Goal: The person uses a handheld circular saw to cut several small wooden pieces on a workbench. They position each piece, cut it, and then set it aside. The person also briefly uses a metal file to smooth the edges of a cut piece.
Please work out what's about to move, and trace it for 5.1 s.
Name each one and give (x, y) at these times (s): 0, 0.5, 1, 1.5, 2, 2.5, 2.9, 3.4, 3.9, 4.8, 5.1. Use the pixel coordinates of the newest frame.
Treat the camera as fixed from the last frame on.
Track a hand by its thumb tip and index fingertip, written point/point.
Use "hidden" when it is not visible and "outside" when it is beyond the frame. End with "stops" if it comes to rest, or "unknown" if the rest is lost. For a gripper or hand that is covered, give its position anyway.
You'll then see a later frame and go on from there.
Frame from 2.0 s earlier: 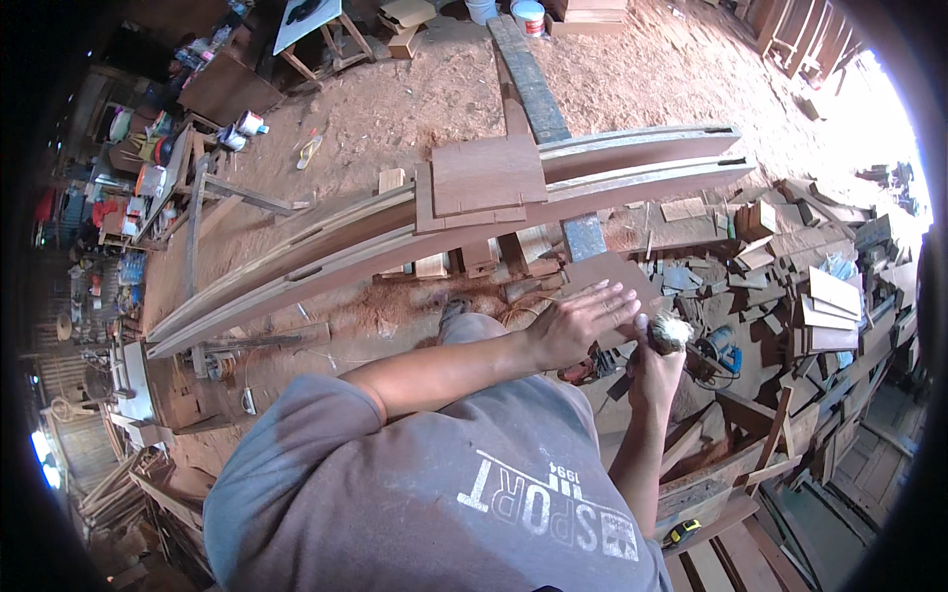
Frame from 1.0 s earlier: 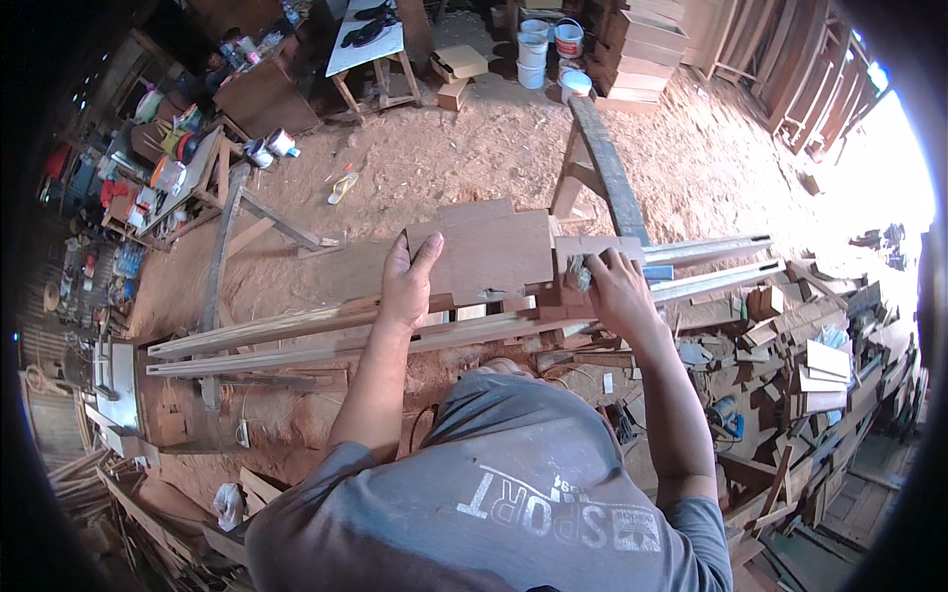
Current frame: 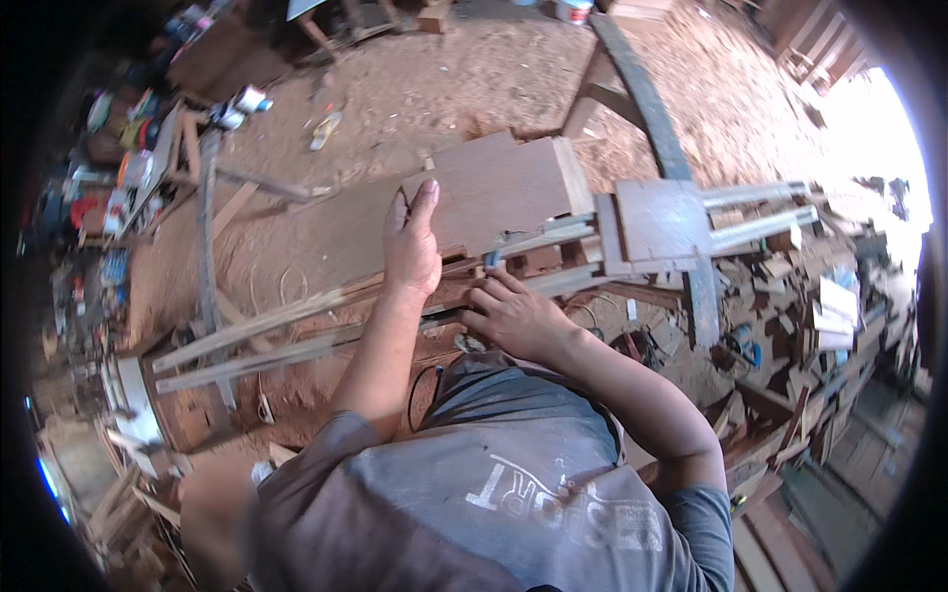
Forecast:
small notched wooden panel: (481, 195) (677, 215) (643, 184) (550, 92) (565, 151) (666, 209) (676, 216) (683, 217) stops
chisel with frayed handle: (483, 293) (511, 265) stops
red circular saw: (637, 348) (637, 348) (637, 348) (637, 348) (646, 374) (657, 389) (772, 371) (755, 319) (760, 316) (751, 314) (752, 318)
left hand: (427, 184)/(429, 175) (659, 190)/(652, 170) (664, 192)/(659, 158) (582, 128)/(551, 90) (596, 184)/(576, 138) (679, 210)/(678, 168) (688, 216)/(685, 173) (690, 217)/(683, 170) (737, 374)/(739, 352) (752, 378)/(747, 368) (750, 380)/(745, 372)
right hand: (484, 333)/(465, 314) (617, 360)/(621, 339) (612, 387)/(609, 389) (608, 334)/(607, 331) (629, 364)/(634, 360) (653, 393)/(648, 395) (755, 379)/(775, 363) (715, 323)/(718, 304) (699, 389)/(695, 379) (724, 378)/(722, 370) (724, 386)/(722, 381)

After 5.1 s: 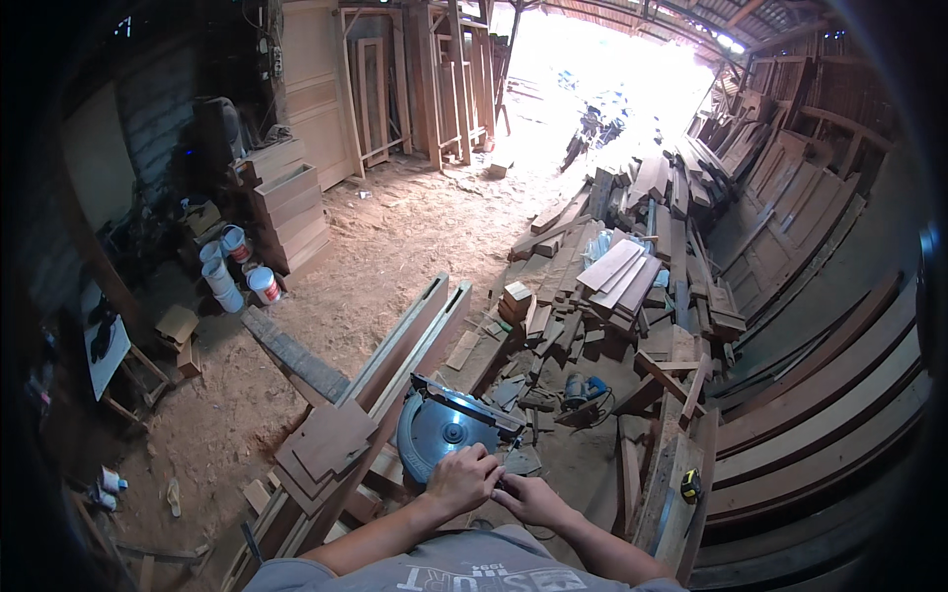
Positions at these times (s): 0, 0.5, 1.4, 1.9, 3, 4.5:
left hand: (503, 470)/(496, 468) (496, 471)/(490, 468) (503, 472)/(489, 473) (504, 473)/(491, 473) (510, 467)/(499, 466) (406, 455)/(375, 428)
right hand: (495, 493)/(501, 486) (484, 491)/(492, 483) (517, 457)/(503, 468) (514, 457)/(505, 467) (517, 478)/(514, 474) (460, 523)/(451, 507)

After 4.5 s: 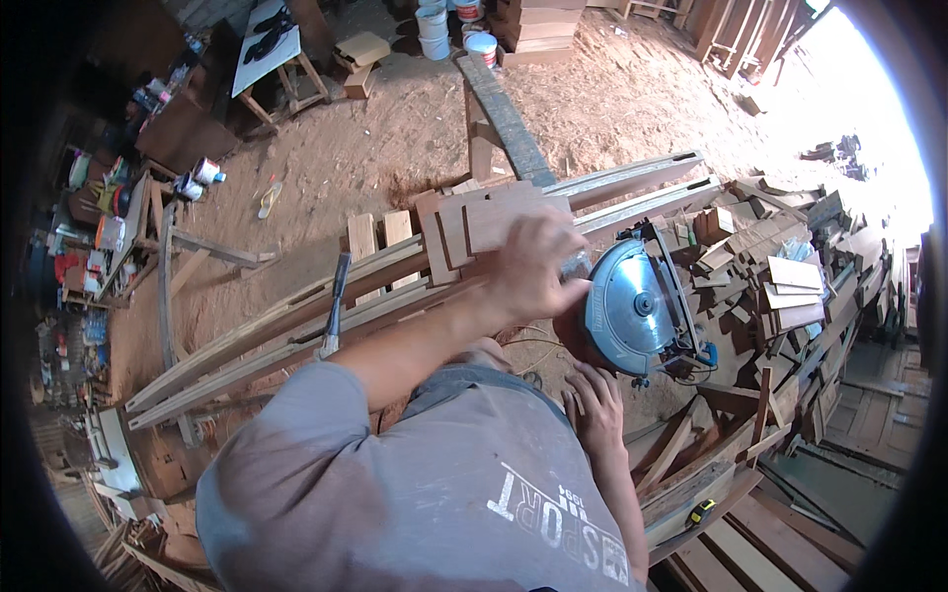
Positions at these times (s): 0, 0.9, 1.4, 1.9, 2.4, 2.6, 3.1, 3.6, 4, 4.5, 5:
small notched wooden panel: (511, 219) (556, 199) (608, 320) (593, 328) (616, 328) (616, 328) (614, 331) (615, 330) (604, 320) (591, 307) (617, 323)
red circular saw: (634, 308) (653, 340) (648, 433) (638, 378) (621, 352) (620, 355) (623, 352) (622, 345) (635, 321) (653, 419) (655, 420)
left hand: (591, 293)/(584, 244) (527, 216)/(537, 196) (585, 325)/(598, 313) (581, 328)/(603, 322) (585, 336)/(595, 330) (579, 334)/(595, 329) (575, 334)/(596, 333) (577, 335)/(596, 333) (599, 359)/(607, 337) (579, 332)/(576, 285) (583, 327)/(604, 314)
right hand: (568, 389)/(577, 369) (631, 349)/(649, 333) (651, 436)/(652, 430) (637, 408)/(644, 401) (633, 386)/(641, 375) (635, 388)/(643, 379) (634, 384)/(643, 374) (640, 377)/(647, 364) (653, 348)/(659, 337) (663, 442)/(663, 430) (654, 448)/(661, 432)

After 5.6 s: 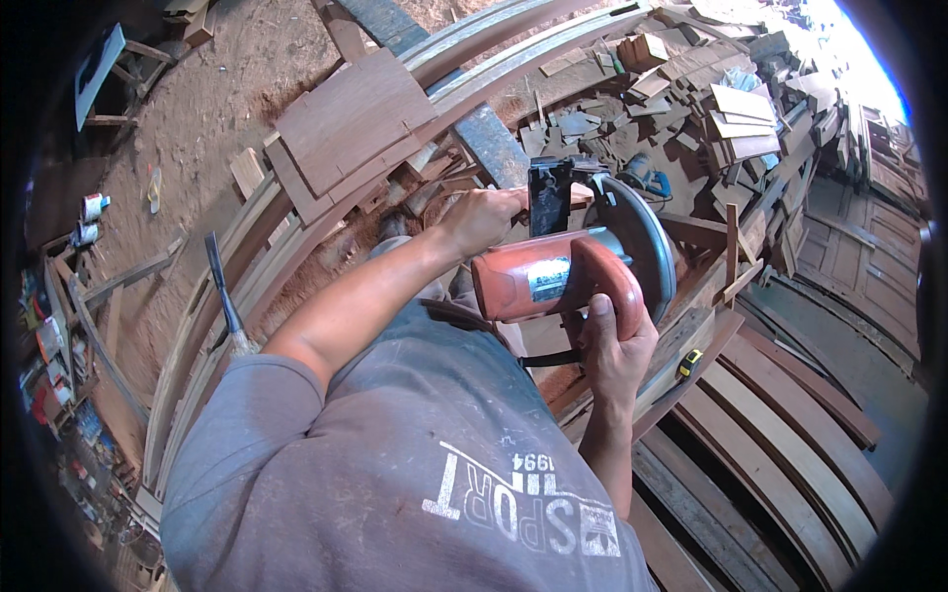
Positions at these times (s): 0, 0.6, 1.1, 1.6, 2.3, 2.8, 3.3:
small notched wooden panel: (551, 195) (509, 194) (511, 164) (521, 182) (565, 198) (558, 197) (566, 197)
red circular saw: (578, 266) (574, 237) (621, 300) (604, 345) (612, 320) (588, 278) (585, 263)
left hand: (508, 210)/(527, 202) (539, 235)/(565, 216) (502, 187)/(495, 188) (495, 248)/(516, 215) (539, 215)/(550, 198) (525, 213)/(543, 200) (531, 219)/(534, 209)
right hand: (599, 294)/(603, 265) (600, 253)/(602, 228) (644, 334)/(645, 307) (636, 363)/(627, 347) (634, 355)/(634, 327) (609, 307)/(611, 278) (608, 294)/(616, 261)

